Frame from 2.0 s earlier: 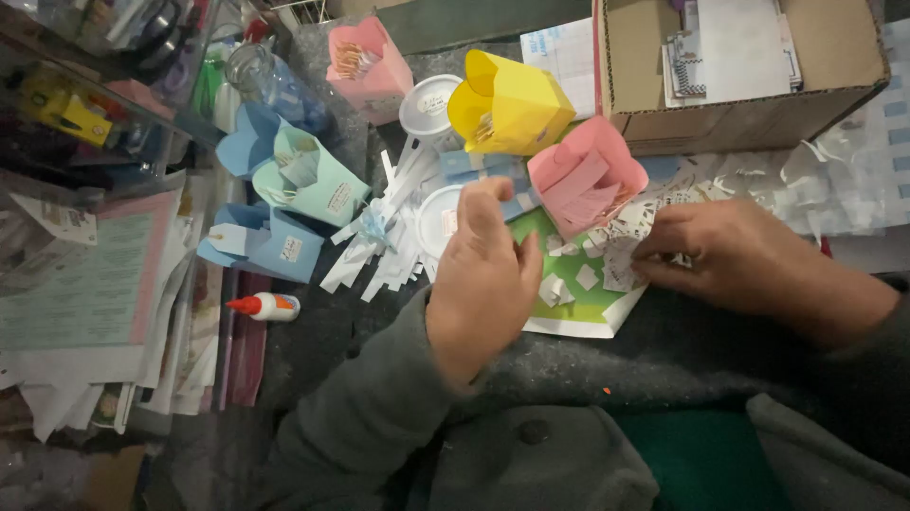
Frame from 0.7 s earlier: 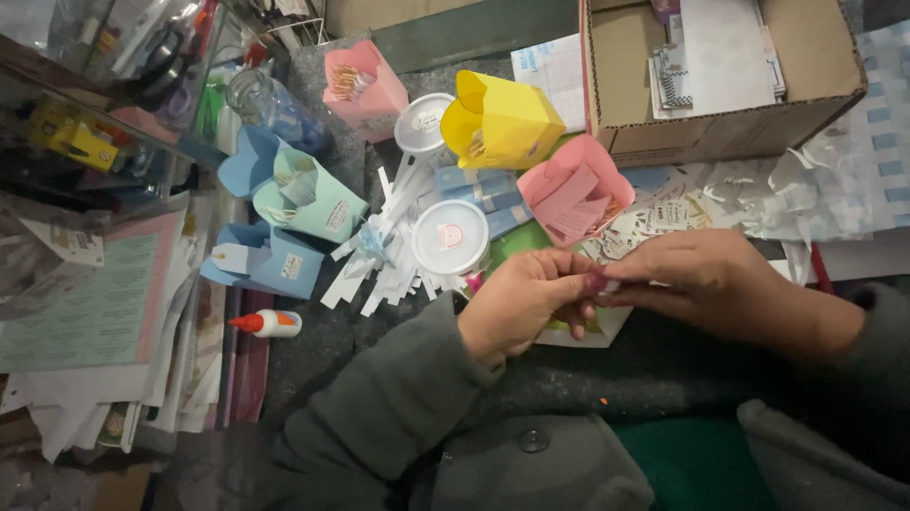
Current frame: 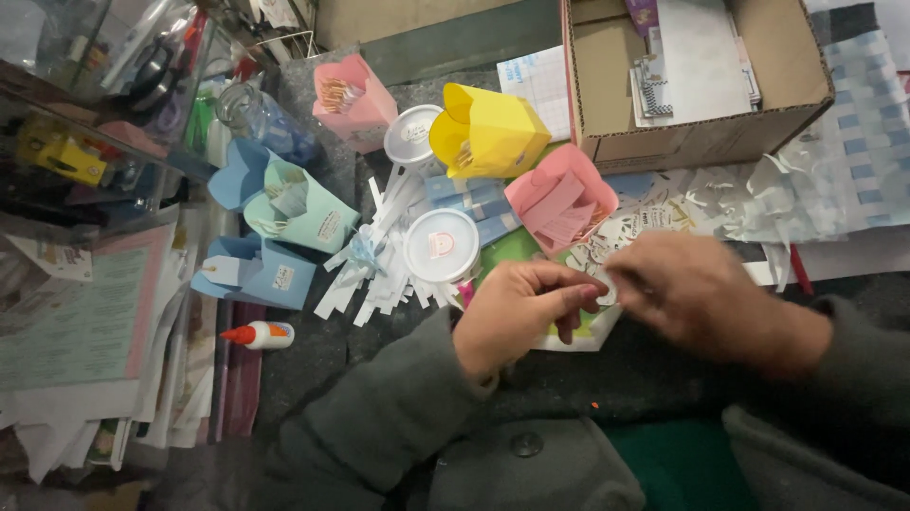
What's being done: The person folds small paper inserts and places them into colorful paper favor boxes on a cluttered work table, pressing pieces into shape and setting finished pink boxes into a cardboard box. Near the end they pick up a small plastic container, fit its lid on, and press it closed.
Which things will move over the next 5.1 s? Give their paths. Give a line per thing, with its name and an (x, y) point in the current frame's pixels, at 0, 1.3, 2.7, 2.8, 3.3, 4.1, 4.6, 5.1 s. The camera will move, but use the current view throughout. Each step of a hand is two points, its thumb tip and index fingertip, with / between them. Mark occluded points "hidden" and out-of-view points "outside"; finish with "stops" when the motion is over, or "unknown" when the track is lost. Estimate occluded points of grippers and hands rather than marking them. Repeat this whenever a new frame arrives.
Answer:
left hand: (589, 295)/(602, 297) (549, 282)/(540, 277) (599, 336)/(590, 321) (597, 340)/(582, 323) (551, 271)/(537, 264) (548, 279)/(547, 266) (537, 277)/(539, 274) (568, 293)/(578, 291)
right hand: (618, 293)/(612, 271) (745, 172)/(755, 175) (615, 326)/(616, 333) (615, 326)/(611, 334) (813, 163)/(805, 167) (782, 160)/(809, 125) (730, 187)/(745, 161) (667, 251)/(663, 230)

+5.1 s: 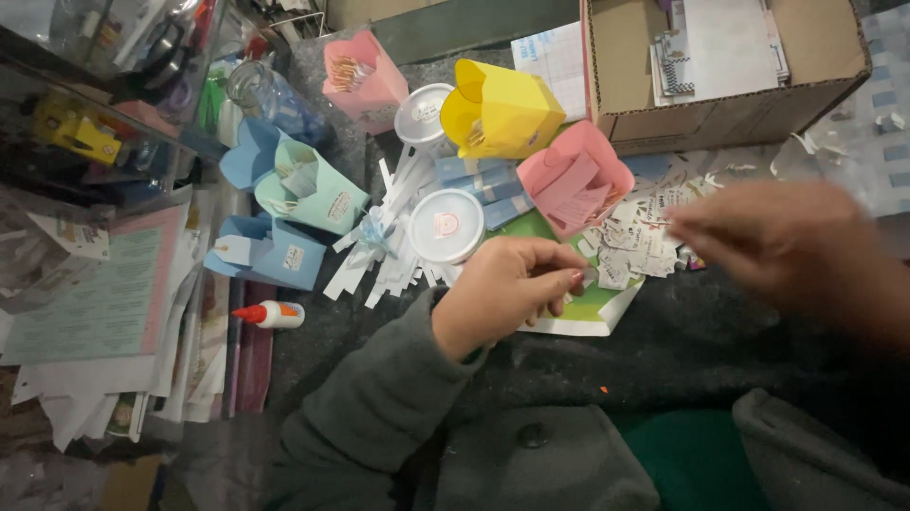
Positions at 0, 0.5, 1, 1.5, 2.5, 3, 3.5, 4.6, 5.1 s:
small printed sticker label: hidden (611, 287) (623, 287) (612, 280) (632, 268) (633, 275) (633, 283) (608, 300) (606, 298)
left hand: (577, 280)/(587, 278) (595, 282)/(609, 289) (603, 287)/(614, 290) (595, 285)/(612, 277) (588, 277)/(612, 277) (591, 286)/(603, 269) (586, 280)/(580, 272) (621, 326)/(601, 292) (621, 322)/(592, 287)
right hand: (681, 238)/(677, 216) (628, 309)/(603, 273) (625, 309)/(617, 285) (633, 301)/(612, 269) (648, 281)/(626, 261) (653, 286)/(627, 268) (652, 292)/(623, 275) (628, 301)/(622, 314) (627, 297)/(617, 311)

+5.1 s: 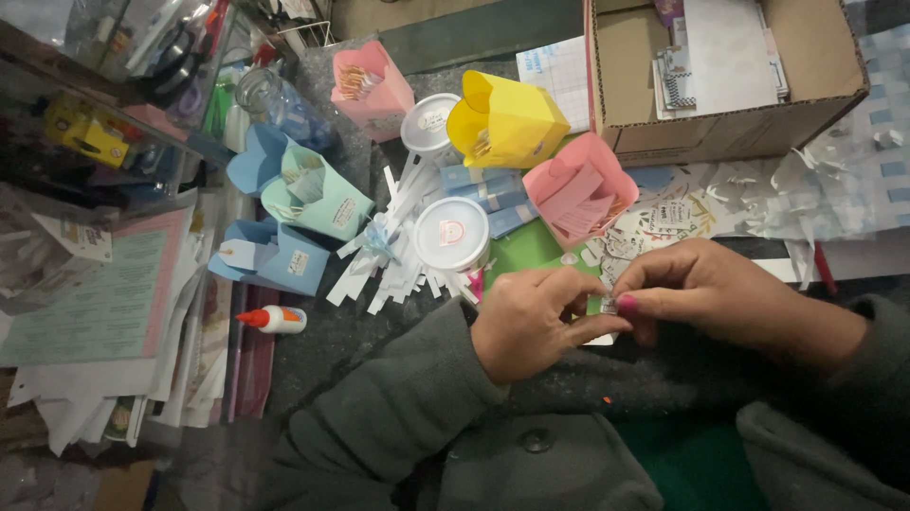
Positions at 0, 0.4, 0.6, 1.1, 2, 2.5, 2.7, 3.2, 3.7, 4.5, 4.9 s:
small printed sticker label: (609, 305) (613, 291) (613, 290) (613, 282) (612, 285) (614, 288) (614, 289) (614, 282) (613, 286) (618, 299) (618, 300)
left hand: (624, 329)/(596, 295) (612, 305)/(603, 293) (613, 304)/(604, 289) (605, 299)/(609, 288) (601, 294)/(610, 291) (600, 292)/(607, 291) (599, 292)/(607, 292) (601, 289)/(609, 290) (602, 291)/(607, 290) (607, 300)/(610, 298) (606, 303)/(611, 300)
right hand: (630, 305)/(620, 319) (636, 305)/(624, 291) (638, 307)/(624, 290) (637, 303)/(622, 280) (636, 303)/(626, 282) (634, 306)/(624, 286) (633, 307)/(622, 286) (635, 307)/(621, 283) (635, 304)/(622, 282) (629, 302)/(620, 301) (632, 301)/(623, 304)

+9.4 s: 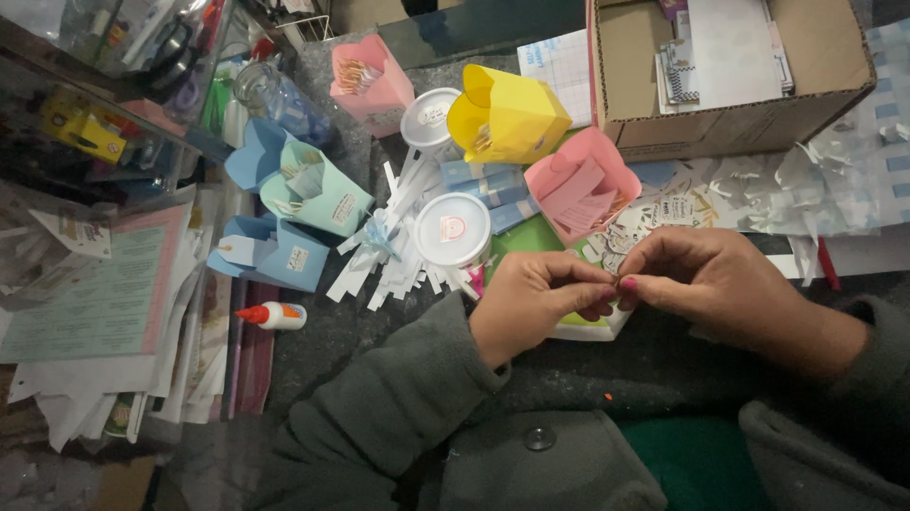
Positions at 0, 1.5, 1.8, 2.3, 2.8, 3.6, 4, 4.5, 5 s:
pink paper favor box with pink strips: (583, 186) (583, 186) (583, 186) (583, 186) (583, 186) (583, 186) (583, 186) (583, 186) (563, 202)
small printed sticker label: (619, 282) (619, 287) (614, 293) (618, 290) (620, 287) (622, 289) (626, 286) (656, 244) (644, 236)
left hand: (602, 293)/(613, 288) (604, 295)/(612, 289) (606, 300)/(609, 293) (607, 299)/(611, 291) (599, 294)/(605, 295) (599, 291)/(605, 295) (602, 291)/(608, 295) (585, 262)/(571, 220) (560, 240)/(542, 242)
right hand: (636, 289)/(627, 286) (638, 289)/(625, 287) (629, 308)/(620, 292) (629, 295)/(624, 288) (774, 195)/(773, 181) (646, 326)/(633, 298) (643, 319)/(633, 293) (672, 257)/(669, 252) (666, 241)/(654, 244)

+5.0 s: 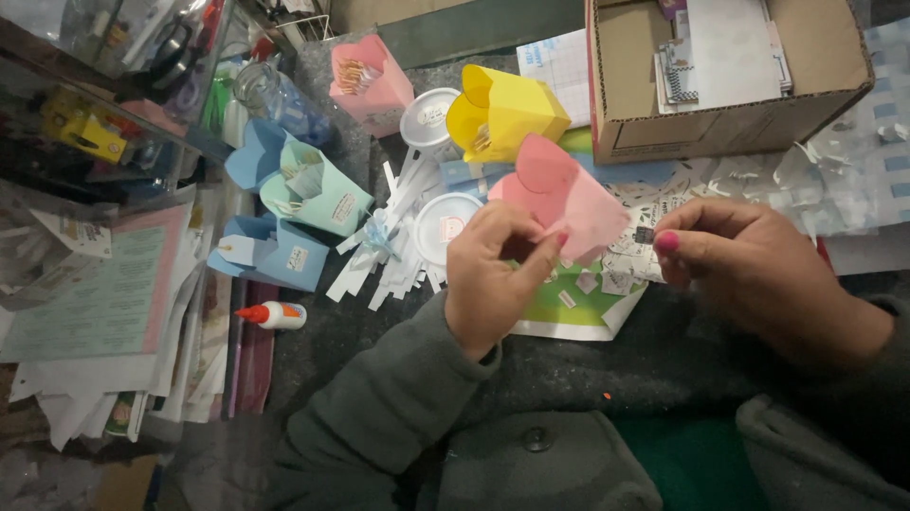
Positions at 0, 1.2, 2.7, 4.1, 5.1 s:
pink paper favor box with pink strips: (563, 202) (578, 225) (583, 227) (581, 230) (591, 231)
small printed sticker label: (644, 236) (619, 238) hidden hidden hidden
left hand: (560, 240)/(542, 241) (577, 252)/(583, 276) (595, 276)/(603, 304) (583, 265)/(588, 298) (577, 304)/(591, 267)
right hand: (666, 241)/(654, 244) (653, 237)/(633, 242) (636, 241)/(651, 260) (638, 272)/(624, 241) (701, 224)/(687, 165)

